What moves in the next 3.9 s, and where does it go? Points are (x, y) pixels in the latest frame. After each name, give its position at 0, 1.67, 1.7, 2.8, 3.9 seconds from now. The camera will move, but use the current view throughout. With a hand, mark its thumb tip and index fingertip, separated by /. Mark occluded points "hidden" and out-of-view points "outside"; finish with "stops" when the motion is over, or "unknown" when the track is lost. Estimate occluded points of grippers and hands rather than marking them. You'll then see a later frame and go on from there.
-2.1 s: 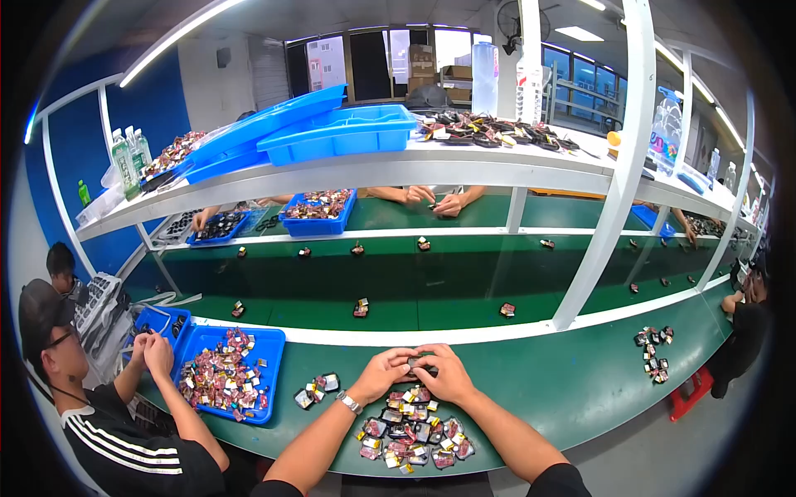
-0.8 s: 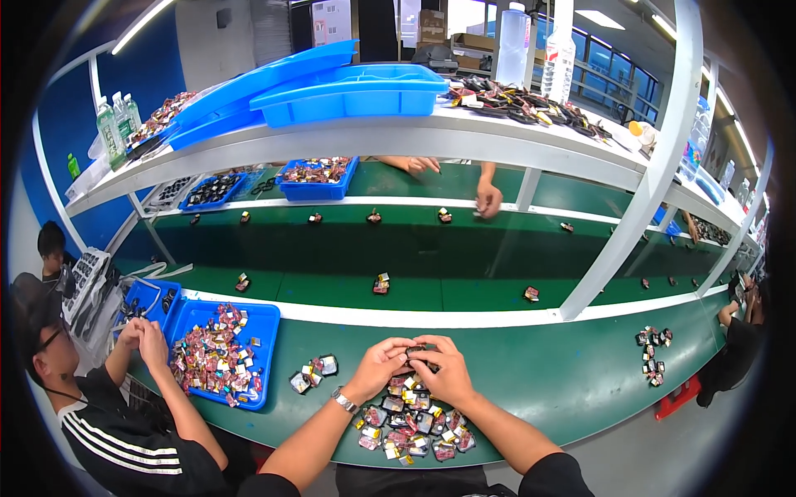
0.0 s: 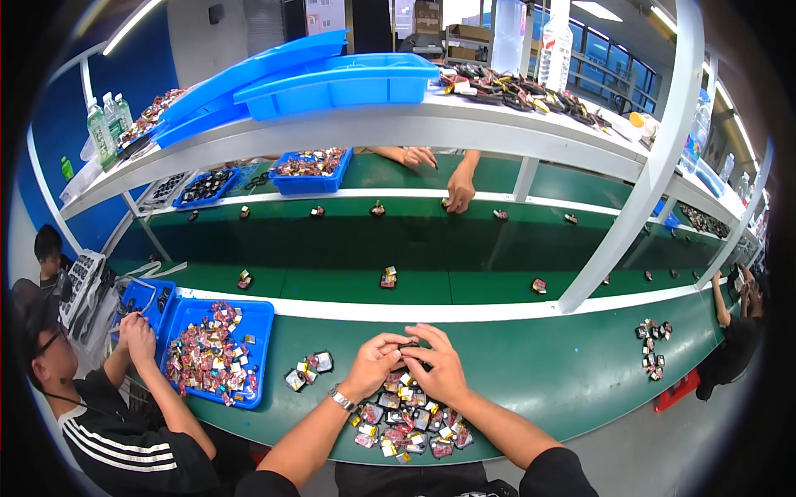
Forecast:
small black electronic module with battery: (408, 347) (416, 347) (416, 347) hidden (550, 278)
small black electronic module with battery: (388, 278) (388, 278) (388, 278) (388, 278) (388, 346)
left hand: (399, 351)/(406, 341) (404, 351)/(407, 342) (404, 352)/(406, 342) (378, 340)/(383, 336) (398, 348)/(404, 332)
right hand: (410, 360)/(405, 350) (414, 352)/(414, 341) (413, 352)/(414, 341) (442, 285)/(457, 272) (409, 351)/(409, 335)

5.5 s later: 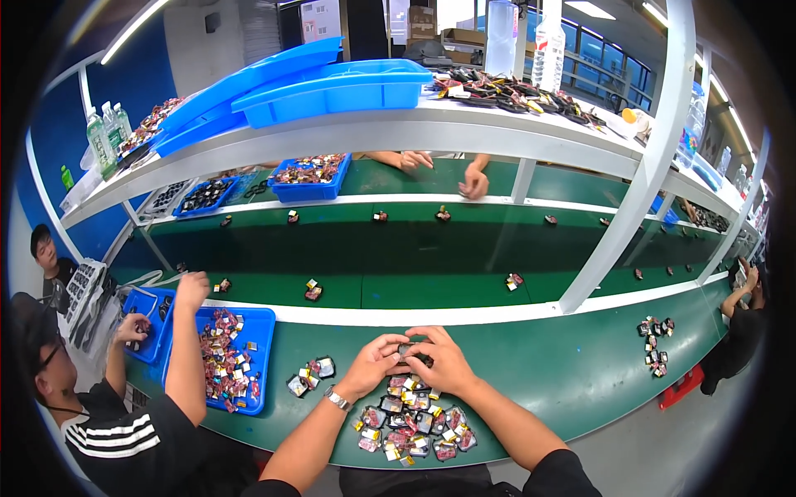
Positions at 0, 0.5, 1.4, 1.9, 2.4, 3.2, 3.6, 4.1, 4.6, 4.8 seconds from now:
small black electronic module with battery: (407, 350) (406, 351) (411, 348) (412, 348) (408, 347) (422, 353) (437, 346) (483, 278) (496, 283) (496, 283)
small black electronic module with battery: (313, 291) (313, 291) (313, 291) (313, 291) (313, 291) (313, 291) (313, 291) (313, 291) (377, 296) (372, 343)
left hand: (399, 355)/(407, 340) (395, 350)/(404, 340) (394, 350)/(401, 340) (391, 349)/(398, 337) (394, 351)/(400, 336) (391, 346)/(394, 340) (393, 347)/(395, 340) (386, 337)/(390, 332) (388, 336)/(393, 332) (374, 332)/(376, 331)
right hand: (411, 360)/(410, 356) (406, 359)/(404, 351) (405, 358)/(400, 349) (407, 354)/(405, 346) (406, 354)/(407, 345) (400, 355)/(400, 341) (405, 349)/(404, 339) (488, 271)/(492, 267) (385, 293)/(400, 282) (406, 324)/(406, 315)

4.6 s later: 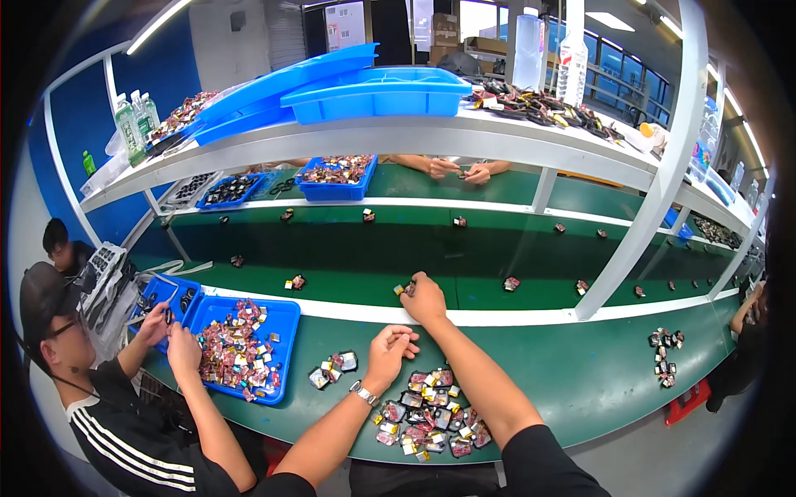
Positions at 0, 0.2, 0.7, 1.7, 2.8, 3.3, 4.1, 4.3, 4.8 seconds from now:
small black electronic module with battery: (408, 290) (414, 329) (428, 344) (435, 347) (431, 344) (434, 343) (430, 345) (430, 342) (462, 284)
left hand: (407, 334)/(411, 332) (393, 330)/(395, 330) (417, 350)/(424, 337) (417, 356)/(421, 342) (413, 349)/(416, 339) (412, 347)/(415, 336) (415, 347)/(418, 339) (415, 348)/(415, 340) (400, 336)/(403, 332)
right hand: (405, 294)/(419, 284) (424, 324)/(425, 315) (430, 354)/(430, 345) (428, 361)/(425, 355) (420, 358)/(417, 349) (430, 351)/(428, 343) (423, 352)/(424, 343) (425, 350)/(425, 340) (462, 276)/(469, 272)

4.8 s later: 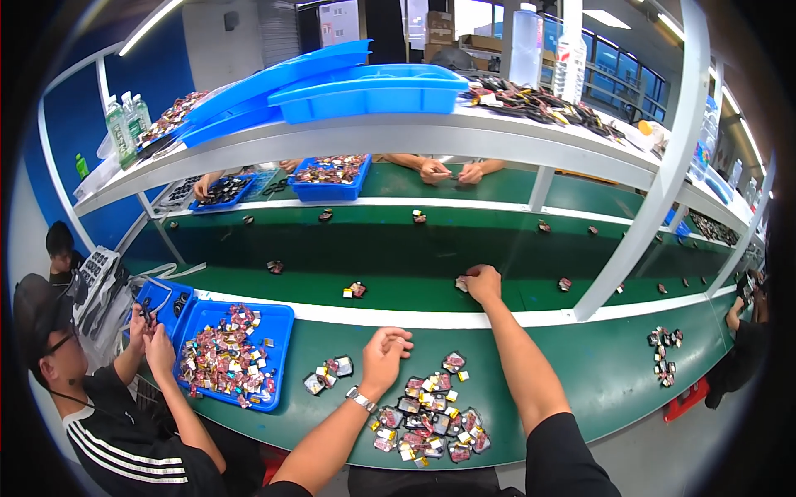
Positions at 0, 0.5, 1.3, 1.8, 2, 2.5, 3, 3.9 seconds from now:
small black electronic module with battery: (463, 285) (494, 282) stops
small black electronic module with battery: (354, 291) (361, 287) (457, 361) (445, 357) (436, 354) stops
left hand: (400, 339)/(402, 334) (389, 336)/(386, 333) (410, 347)/(418, 336) (420, 355)/(424, 340) (416, 355)/(421, 341) (417, 354)/(423, 341) (423, 361)/(428, 343) (415, 355)/(422, 343)
right hand: (462, 276)/(469, 271) (357, 299)/(361, 282) (427, 362)/(426, 344) (437, 361)/(431, 349) (432, 359)/(428, 350) (437, 363)/(431, 352) (434, 362)/(432, 357) (428, 361)/(425, 354)

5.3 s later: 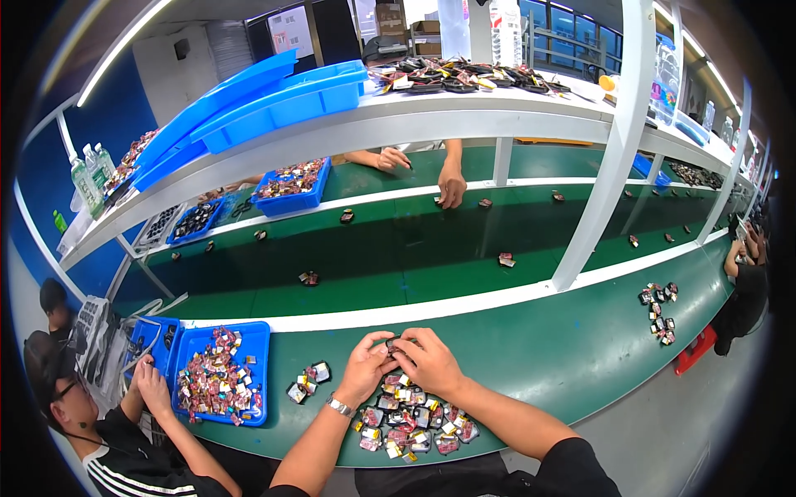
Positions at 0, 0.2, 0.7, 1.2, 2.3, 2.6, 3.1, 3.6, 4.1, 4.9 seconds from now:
small black electronic module with battery: (393, 348) (393, 347) (396, 344) (398, 344) (459, 271) stops
small black electronic module with battery: (308, 278) (308, 278) (308, 278) (308, 278) (334, 275) (341, 331) (386, 351) (389, 349) (392, 349) (405, 350)
left hand: (385, 348)/(390, 335) (387, 348)/(392, 335) (390, 347)/(392, 337) (393, 350)/(394, 341) (373, 337)/(373, 331) (356, 328)/(371, 330) (393, 349)/(401, 334) (398, 356)/(404, 339) stops
right hand: (401, 353)/(398, 343) (401, 353)/(399, 342) (401, 349)/(398, 338) (402, 347)/(401, 337) (345, 285)/(353, 258) (379, 334)/(364, 292) (407, 355)/(402, 339) (414, 357)/(406, 350) (412, 359)/(407, 353) (406, 363)/(405, 357)

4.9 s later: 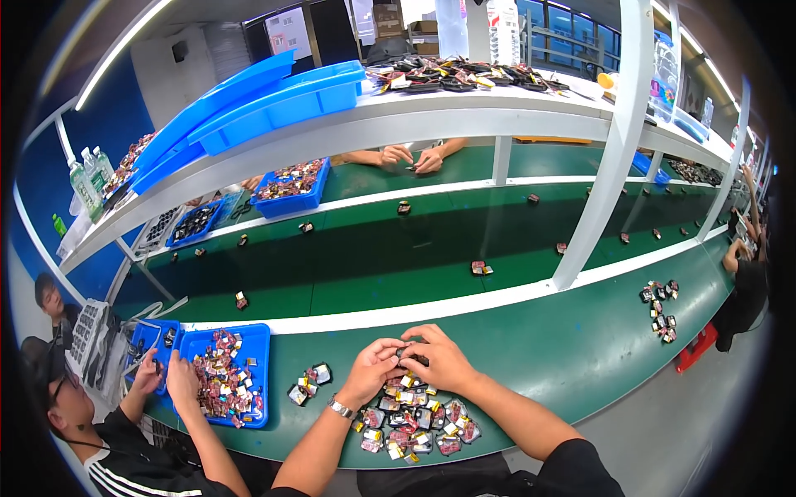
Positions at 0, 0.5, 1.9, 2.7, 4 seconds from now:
small black electronic module with battery: (405, 352) (406, 351) (400, 352) (395, 351) (432, 275)

